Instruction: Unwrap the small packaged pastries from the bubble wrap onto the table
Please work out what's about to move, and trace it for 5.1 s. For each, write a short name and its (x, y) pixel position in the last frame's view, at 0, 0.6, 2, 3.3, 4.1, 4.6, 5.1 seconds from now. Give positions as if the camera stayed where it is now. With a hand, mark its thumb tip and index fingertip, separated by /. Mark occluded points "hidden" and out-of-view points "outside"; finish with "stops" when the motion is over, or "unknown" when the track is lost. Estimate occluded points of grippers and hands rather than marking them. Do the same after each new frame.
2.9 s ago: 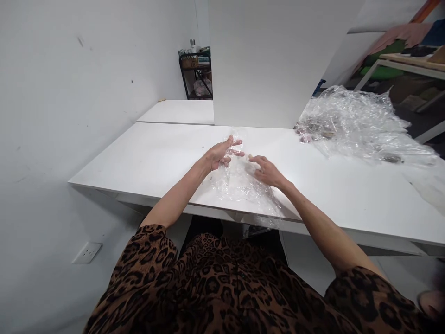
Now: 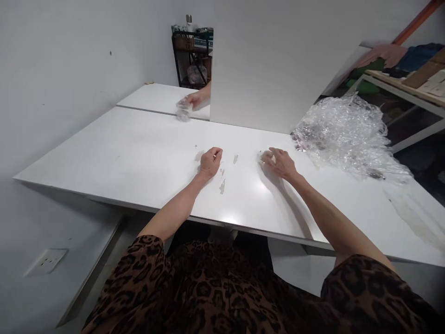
packaged golden pastry: (265, 156) (275, 143) stops
packaged golden pastry: (270, 161) (284, 154) stops
clear bubble wrap sheet: (184, 110) (184, 110) (250, 184) (240, 180) (235, 179) (230, 188) (232, 188)
left hand: (221, 152)/(223, 154) (203, 139)/(203, 134) (234, 170)/(235, 175) (207, 153)/(224, 154) (208, 145)/(221, 148) (224, 190)/(221, 189) (223, 171)/(225, 162)
right hand: (266, 158)/(267, 152) (252, 172)/(247, 160) (257, 180)/(261, 187) (253, 183)/(259, 174) (247, 169)/(250, 173) (218, 212)/(209, 204) (235, 176)/(236, 175)

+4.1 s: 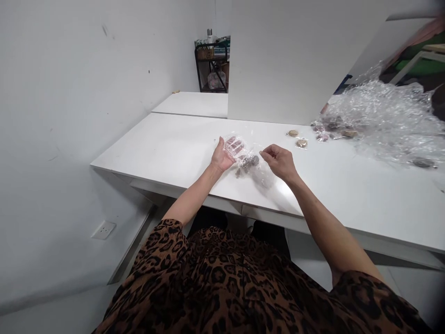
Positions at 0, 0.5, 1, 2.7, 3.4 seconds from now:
clear bubble wrap sheet: (247, 160) (243, 165) (246, 167) (256, 154) (258, 152)
packaged brown pastry: (253, 161) (254, 165) hidden hidden (247, 169)
left hand: (224, 134)/(236, 137) (238, 172)/(235, 172) (237, 156)/(239, 148) (259, 120)/(266, 126) (273, 113)/(282, 116)
right hand: (259, 153)/(262, 158) (233, 190)/(225, 185) (249, 162)/(250, 162) unknown

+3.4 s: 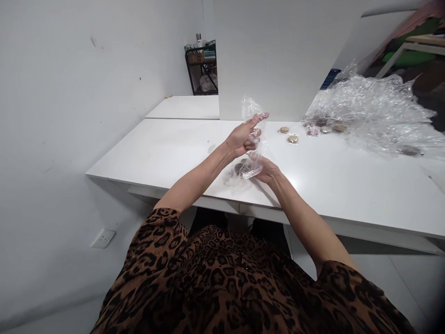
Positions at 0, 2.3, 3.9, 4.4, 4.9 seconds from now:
clear bubble wrap sheet: (250, 150) (253, 170) hidden hidden hidden
packaged brown pastry: (241, 168) (256, 158) (280, 126) stops
left hand: (259, 111)/(269, 113) (249, 151)/(242, 156) (209, 127)/(207, 121) (210, 120)/(207, 117) (206, 123)/(207, 125)
right hand: (248, 156)/(248, 154) (254, 159)/(255, 146) unknown

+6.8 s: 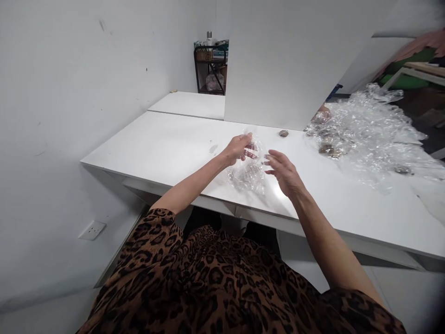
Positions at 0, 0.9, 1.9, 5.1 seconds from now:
clear bubble wrap sheet: (249, 167) (267, 167) (252, 167) hidden
packaged golden pastry: hidden hidden (248, 175) (263, 148)
packaged brown pastry: hidden hidden (242, 167) (252, 146)
left hand: (256, 129)/(250, 142) (265, 163)/(254, 157) (247, 162)/(242, 161) (256, 142)/(263, 146)
right hand: (271, 162)/(270, 156) (282, 163)/(285, 168) (281, 159)/(285, 168) unknown

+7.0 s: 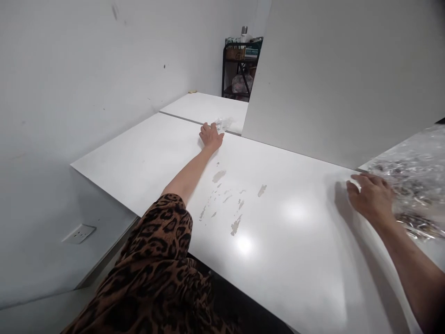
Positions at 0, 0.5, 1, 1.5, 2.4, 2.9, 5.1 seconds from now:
clear bubble wrap sheet: (224, 125) (230, 171) (277, 230) (273, 217) (278, 263) (297, 251) hidden
packaged brown pastry: hidden hidden hidden hidden (263, 216) (270, 211) (317, 248)
packaged tan pastry: hidden hidden hidden hidden (276, 248) (295, 239) hidden
left hand: (220, 134)/(216, 127) (268, 192)/(267, 195) (264, 191)/(265, 188) unknown
right hand: (346, 183)/(343, 182) (267, 178)/(270, 182) (293, 208)/(300, 204) (294, 220)/(293, 209) (309, 231)/(320, 229) (332, 202)/(345, 210) unknown

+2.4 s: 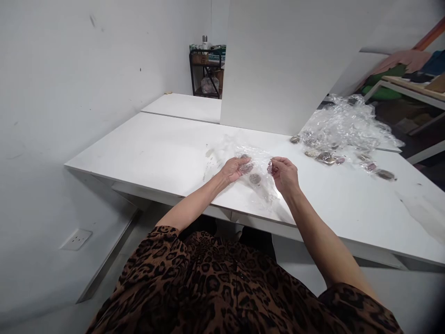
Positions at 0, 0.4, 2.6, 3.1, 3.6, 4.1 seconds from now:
clear bubble wrap sheet: (256, 173) (264, 167) hidden hidden (334, 121) hidden
packaged brown pastry: (245, 163) (248, 159) (279, 178) (279, 177) (271, 159) (301, 168)
packaged tan pastry: (255, 179) (265, 172) hidden hidden (272, 165) (295, 174)
left hand: (251, 159)/(250, 157) (250, 152)/(250, 155) (281, 188)/(279, 176) (289, 183)/(281, 177) (280, 157)/(271, 155) (307, 177)/(298, 166)
right hand: (270, 161)/(276, 160) (278, 144)/(285, 148) unknown

